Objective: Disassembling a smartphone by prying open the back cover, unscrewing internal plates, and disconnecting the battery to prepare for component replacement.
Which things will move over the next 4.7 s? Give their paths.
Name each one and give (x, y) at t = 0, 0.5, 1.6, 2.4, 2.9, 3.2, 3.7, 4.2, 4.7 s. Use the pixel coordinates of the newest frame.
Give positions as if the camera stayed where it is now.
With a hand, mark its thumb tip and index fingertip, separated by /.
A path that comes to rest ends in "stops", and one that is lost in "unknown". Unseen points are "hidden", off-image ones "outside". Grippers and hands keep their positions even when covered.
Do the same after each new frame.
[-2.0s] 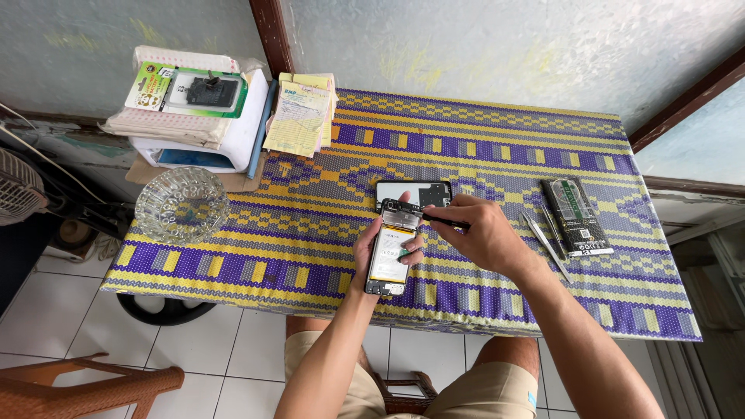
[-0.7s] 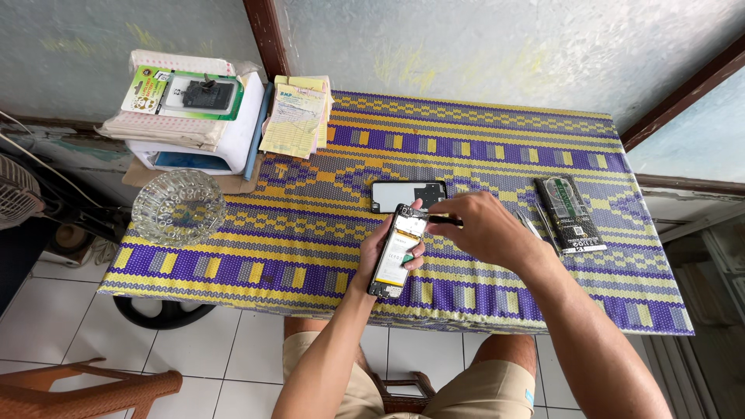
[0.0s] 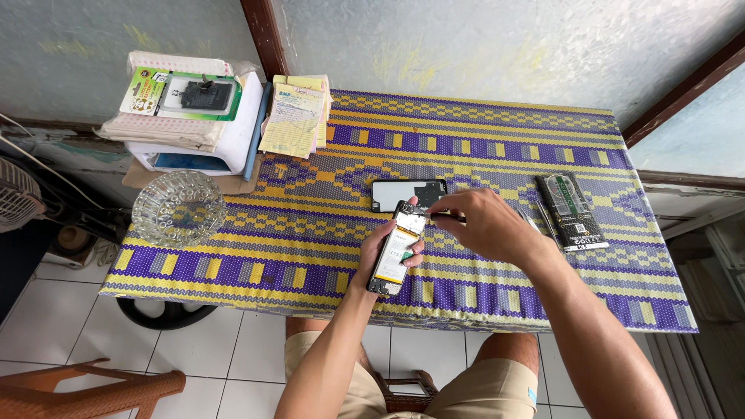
black precision screwdriver: (453, 215) (447, 216) (447, 224) (452, 195) (430, 231) stops
left hand: (392, 221)/(415, 201) (397, 220)/(421, 202) (400, 222)/(425, 214) (373, 213)/(397, 189) (374, 208)/(408, 195) (381, 211)/(407, 193) (381, 209)/(412, 196) (378, 207)/(416, 202) (380, 202)/(419, 208)
right hand: (436, 220)/(428, 213) (437, 217)/(426, 217) (435, 225)/(420, 214) (451, 206)/(434, 177) (418, 231)/(406, 220) (421, 232)/(412, 240) (419, 229)/(410, 227) (416, 227)/(415, 230) (417, 235)/(412, 216)

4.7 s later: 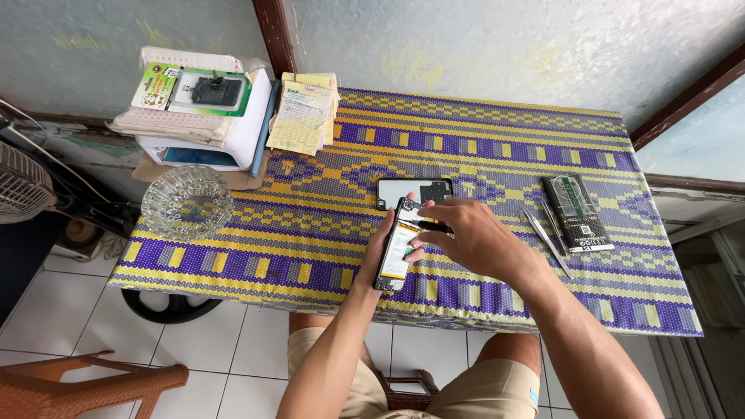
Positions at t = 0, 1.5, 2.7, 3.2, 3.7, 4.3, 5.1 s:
black precision screwdriver: (440, 228) (443, 229) (451, 200) (461, 210) (465, 222) (462, 227) (457, 219)
left hand: (387, 201)/(426, 207) (390, 210)/(423, 201) (377, 213)/(404, 194) (376, 221)/(411, 192) (376, 224)/(418, 194) (394, 235)/(427, 201) (393, 233)/(425, 198)
right hand: (423, 234)/(418, 215) (428, 232)/(410, 218) (442, 202)/(437, 201) (451, 218)/(444, 188) (455, 226)/(447, 213) (456, 227)/(445, 224) (451, 216)/(443, 216)

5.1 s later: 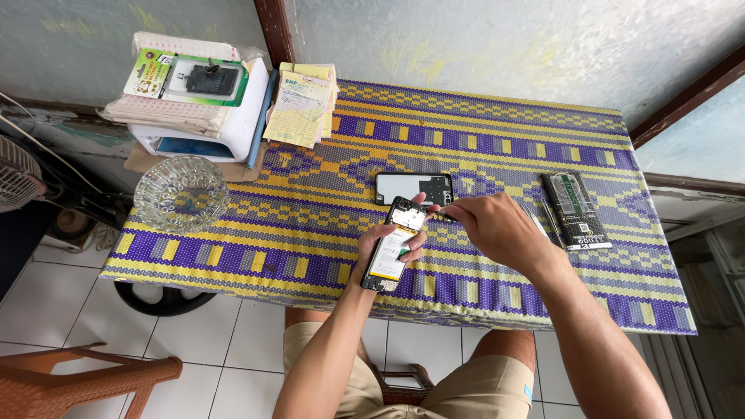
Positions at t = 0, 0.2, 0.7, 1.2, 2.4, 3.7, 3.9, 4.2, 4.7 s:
black precision screwdriver: (459, 215) (460, 212) (461, 216) (459, 218) (455, 214) (454, 216) (454, 218) (468, 210) (456, 194)
left hand: (393, 228)/(426, 194) (393, 226)/(425, 193) (393, 226)/(425, 193) (396, 229)/(426, 195) (393, 227)/(424, 195) (399, 231)/(424, 194) (400, 232)/(424, 199) (392, 223)/(414, 188) (380, 217)/(410, 190)
right hand: (452, 212)/(445, 212) (446, 218)/(441, 209) (452, 221)/(445, 207) (448, 224)/(435, 211) (444, 218)/(434, 213) (444, 217)/(432, 212) (438, 219)/(429, 208) (451, 209)/(438, 196) (446, 193)/(435, 187)

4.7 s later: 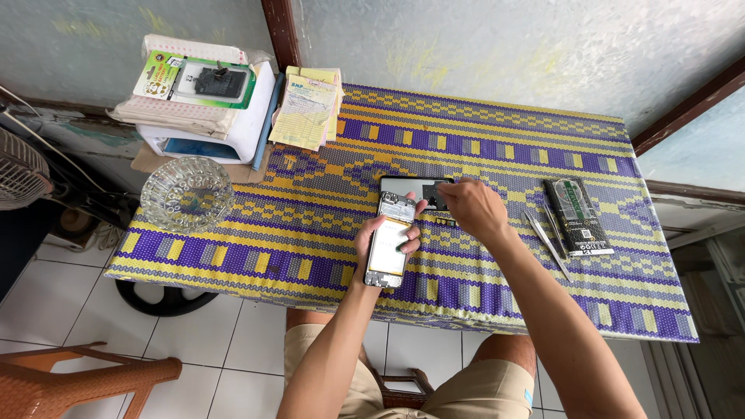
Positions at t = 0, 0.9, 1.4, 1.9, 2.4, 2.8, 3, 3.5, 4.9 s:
opened smartphone with exposed battery: (390, 240) (391, 241) (392, 241) (392, 241) (398, 237) (398, 224) (397, 224) (392, 240) (398, 247)
black precision screwdriver: (459, 198) (468, 218) (466, 216) (467, 216) (462, 202) (448, 201) (461, 193) (454, 205) (455, 213)
left hand: (383, 220)/(413, 194) (383, 218)/(424, 202) (381, 220)/(421, 195) (381, 221)/(423, 198) (398, 216)/(423, 194) (396, 197)/(422, 188) (396, 192)/(417, 186) (388, 217)/(418, 187) (404, 225)/(425, 195)
right hand: (449, 197)/(438, 191) (455, 220)/(446, 209) (452, 219)/(444, 209) (455, 218)/(445, 209) (456, 205)/(451, 198) (443, 204)/(438, 196) (453, 196)/(447, 186) (442, 208)/(435, 195) (443, 217)/(436, 207)

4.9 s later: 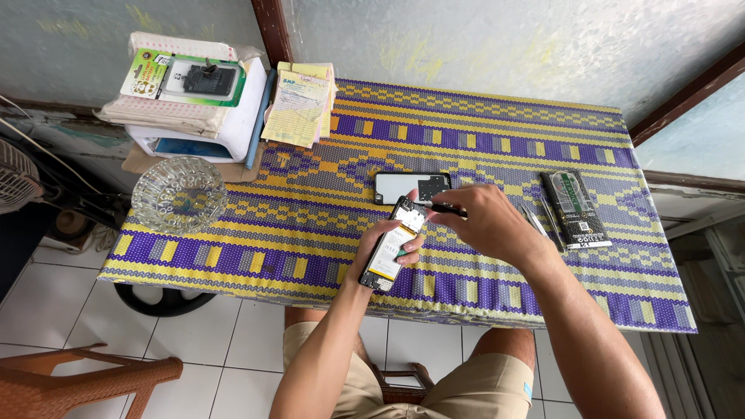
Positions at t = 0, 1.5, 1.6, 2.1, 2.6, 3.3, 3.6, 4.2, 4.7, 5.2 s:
black precision screwdriver: (449, 209) (449, 213) (450, 215) (449, 218) (457, 212) (452, 189) (443, 206) stops
left hand: (398, 223)/(419, 191) (407, 230)/(424, 196) (408, 229)/(424, 195) (408, 232)/(426, 205) (398, 223)/(414, 193) (383, 218)/(402, 185) (385, 220)/(405, 189) (387, 223)/(409, 190) (390, 218)/(417, 194) (387, 210)/(418, 194)
right hand: (437, 214)/(430, 203) (436, 210)/(421, 209) (436, 218)/(419, 206) (438, 219)/(422, 208) (438, 209)/(424, 198) (449, 195)/(432, 169) (428, 210)/(421, 198) (428, 208)/(418, 197) (437, 207)/(441, 223) (432, 211)/(432, 210)

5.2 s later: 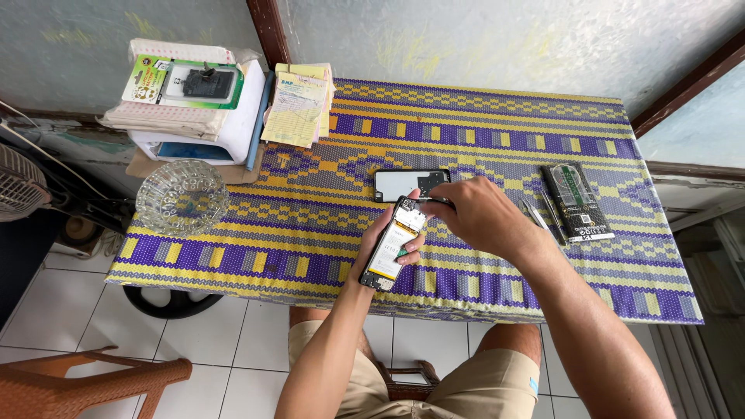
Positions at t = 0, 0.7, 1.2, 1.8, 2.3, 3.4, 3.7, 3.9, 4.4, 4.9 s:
black precision screwdriver: (447, 203) (446, 204) (442, 206) (445, 208) (446, 212) (447, 186) (450, 186) (476, 176) (485, 211) (482, 216)
left hand: (388, 207)/(418, 190) (391, 208)/(419, 190) (399, 210)/(428, 207) (401, 211)/(429, 208) (401, 214)/(426, 212) (377, 205)/(393, 183) (372, 204)/(392, 180) (373, 211)/(397, 181) (381, 207)/(399, 182) (408, 230)/(406, 185)
right hand: (431, 206)/(431, 205) (431, 205)/(425, 201) (432, 209)/(415, 200) (431, 208)/(415, 200) (429, 216)/(419, 201) (437, 187)/(432, 187) (437, 183)/(433, 177) (462, 174)/(461, 160) (485, 211)/(487, 201) (451, 208)/(448, 191)

